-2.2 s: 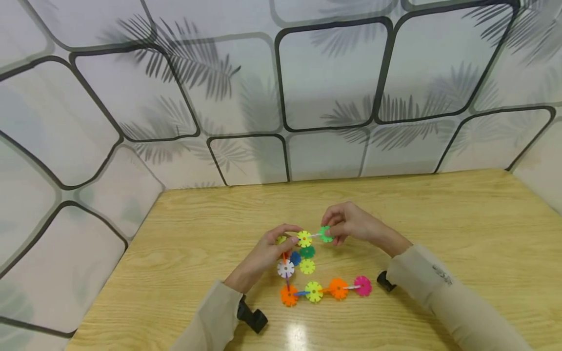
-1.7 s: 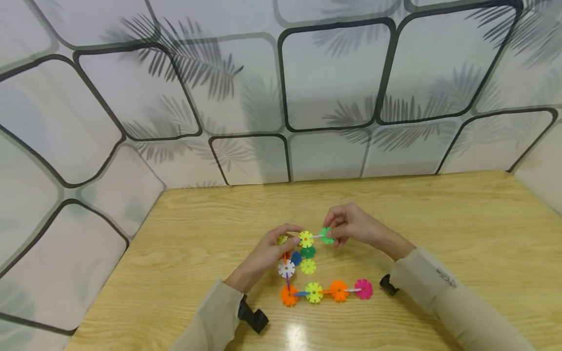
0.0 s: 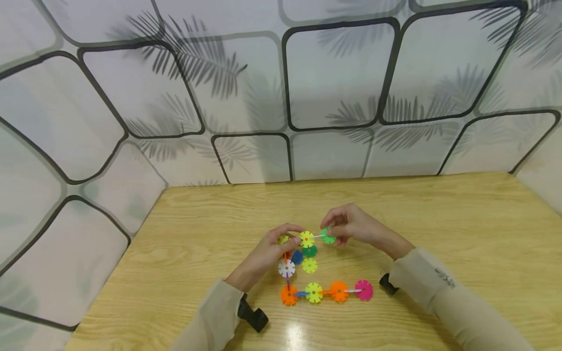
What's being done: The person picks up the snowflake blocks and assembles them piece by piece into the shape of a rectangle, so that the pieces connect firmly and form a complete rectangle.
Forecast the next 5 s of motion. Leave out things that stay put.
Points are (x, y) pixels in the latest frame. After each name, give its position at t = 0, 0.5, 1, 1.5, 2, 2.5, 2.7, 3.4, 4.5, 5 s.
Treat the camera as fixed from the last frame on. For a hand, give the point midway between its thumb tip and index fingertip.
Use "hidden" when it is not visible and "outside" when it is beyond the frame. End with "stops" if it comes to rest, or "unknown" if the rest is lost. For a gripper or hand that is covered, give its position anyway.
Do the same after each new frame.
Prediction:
multicolored snowflake block frame: (287, 268) (273, 270) (263, 269) (261, 269) (261, 269) (264, 267) (267, 267) (273, 267) (278, 268) (279, 268)
light green snowflake block: (328, 235) (315, 235) (303, 234) (302, 234) (302, 236) (306, 235) (307, 235) (315, 236) (320, 237) (319, 237)
orange snowflake block: hidden (308, 238) (308, 238) (309, 238) (310, 234) (315, 231) (319, 229) (332, 228) (332, 235) (331, 235)
left hand: (302, 235) (289, 235) (276, 235) (276, 233) (276, 235) (280, 234) (283, 233) (289, 235) stops
right hand: (324, 232) (324, 225) (314, 231) (309, 232) (309, 234) (311, 230) (316, 229) (331, 227) (334, 238) (332, 238)

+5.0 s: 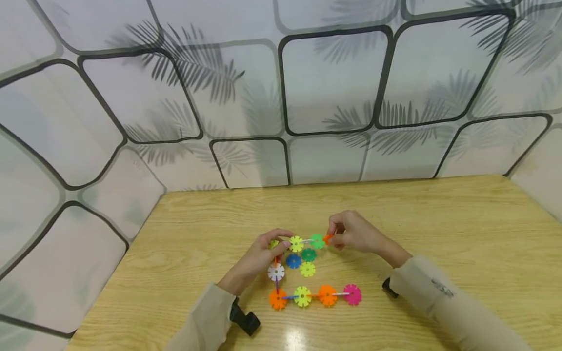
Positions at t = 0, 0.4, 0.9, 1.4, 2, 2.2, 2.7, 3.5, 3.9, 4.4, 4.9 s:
multicolored snowflake block frame: (277, 272) (276, 271) (279, 272) (279, 273) (278, 271) (280, 273) (274, 271) (273, 277) (271, 280) stops
light green snowflake block: (317, 241) (318, 241) (319, 238) (319, 243) (318, 243) (319, 242) (316, 240) (313, 243) (307, 248) (300, 240) (295, 234)
orange snowflake block: (328, 238) (328, 238) (330, 234) (329, 240) (329, 241) (328, 239) (326, 236) (323, 239) (317, 247) (312, 236) (306, 228)
right hand: (329, 241) (330, 241) (333, 236) (333, 242) (331, 243) (331, 241) (328, 240) (324, 245) (323, 247) (323, 242) (309, 248)

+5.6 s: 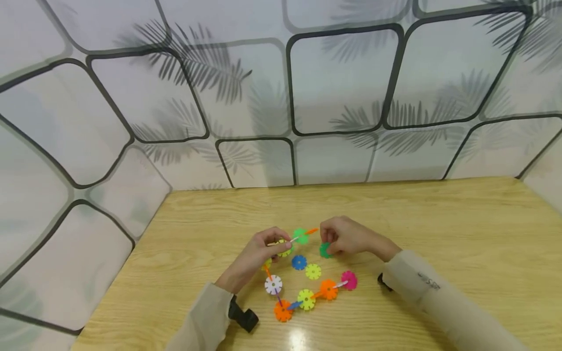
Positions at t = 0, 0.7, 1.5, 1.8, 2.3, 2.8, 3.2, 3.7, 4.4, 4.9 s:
light green snowflake block: (301, 237) (307, 245) (309, 244) stops
orange snowflake block: (313, 231) (319, 241) (321, 240) (321, 240) (320, 240) (321, 240) (320, 238) stops
dark green snowflake block: (326, 250) (334, 235) (333, 236) (333, 236) (332, 236) (333, 237) (333, 234) (335, 229) stops
right hand: (325, 248) (334, 233) (333, 234) (332, 233) (331, 234) (332, 235) (331, 232) (331, 226) stops

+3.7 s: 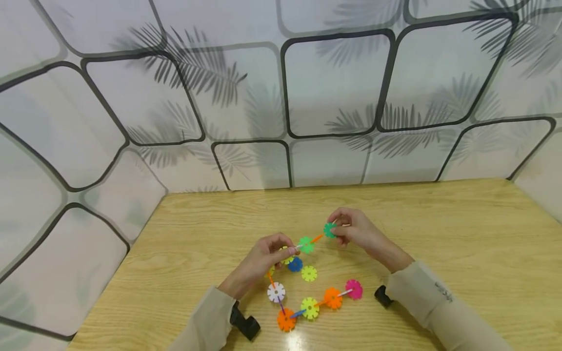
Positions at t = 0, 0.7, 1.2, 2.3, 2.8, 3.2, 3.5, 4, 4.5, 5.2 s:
multicolored snowflake block frame: (277, 292) (277, 292) (276, 291) (278, 293) (278, 293) (281, 294) (286, 294) (297, 300) (329, 310) (360, 318)
light green snowflake block: (306, 245) (306, 243) (305, 243) (307, 247) (307, 245) (309, 246) (312, 244) (322, 246) (332, 252) (337, 264)
orange snowflake block: (318, 238) (316, 238) (317, 237) (317, 241) (318, 240) (320, 240) (323, 237) (331, 239) (339, 242) (339, 252)
dark green snowflake block: (330, 230) (328, 231) (329, 230) (327, 235) (327, 236) (327, 234) (331, 231) (339, 232) (345, 232) (339, 243)
left hand: (294, 250) (294, 249) (293, 249) (297, 251) (298, 250) (299, 251) (303, 250) (313, 254) (324, 263) (332, 267)
right hand: (327, 227) (325, 228) (326, 226) (326, 233) (326, 234) (342, 246) (360, 291) (370, 295) (382, 248) (374, 239)

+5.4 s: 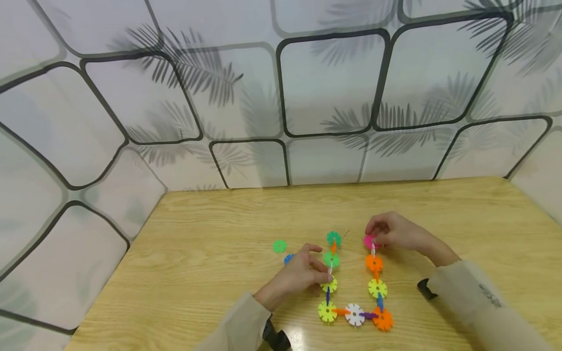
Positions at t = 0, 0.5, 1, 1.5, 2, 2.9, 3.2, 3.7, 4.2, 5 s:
multicolored snowflake block frame: (355, 314) (354, 314) (317, 320) (303, 319) (306, 322) (314, 336) (315, 336) (316, 339) (318, 339) (310, 335)
light green snowflake block: (332, 259) (329, 258) (296, 265) (284, 262) (290, 263) (287, 278) (288, 280) (288, 283) (288, 283) (277, 280)
orange snowflake block: (334, 248) (329, 247) (298, 251) (286, 250) (292, 251) (287, 266) (288, 266) (287, 269) (288, 270) (275, 267)
dark green snowflake block: (335, 239) (329, 236) (297, 241) (287, 239) (293, 240) (288, 253) (288, 254) (289, 257) (289, 256) (276, 256)
yellow snowflake block: (304, 270) (304, 270) (304, 270) (300, 270) (307, 261) (298, 249) (296, 252) (294, 256) (292, 259) (280, 255)
left hand: (327, 264) (329, 272) (296, 279) (284, 274) (288, 265) (289, 256) (289, 256) (287, 257) (287, 258) (277, 245)
right hand: (369, 239) (362, 231) (321, 245) (307, 273) (312, 259) (308, 251) (305, 255) (304, 258) (302, 259) (293, 257)

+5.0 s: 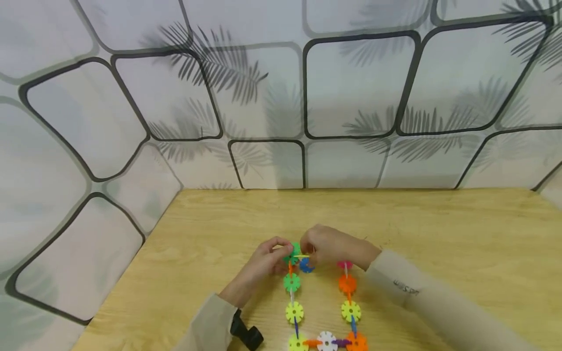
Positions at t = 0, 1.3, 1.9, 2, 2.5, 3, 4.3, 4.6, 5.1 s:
blue snowflake block: (306, 265) (319, 249) (318, 251) (318, 250) (316, 249) (312, 251) (311, 258) stops
green snowflake block: (296, 249) (296, 249) (296, 249) (296, 249) (296, 249) (296, 249) (296, 246) (297, 245) (311, 241)
left hand: (293, 247) (302, 251) (297, 250) (297, 250) (298, 252) (296, 254) (296, 255) (296, 253) (303, 254)
right hand: (309, 261) (318, 246) (318, 246) (318, 246) (317, 245) (312, 248) (294, 250) (297, 248) (310, 240)

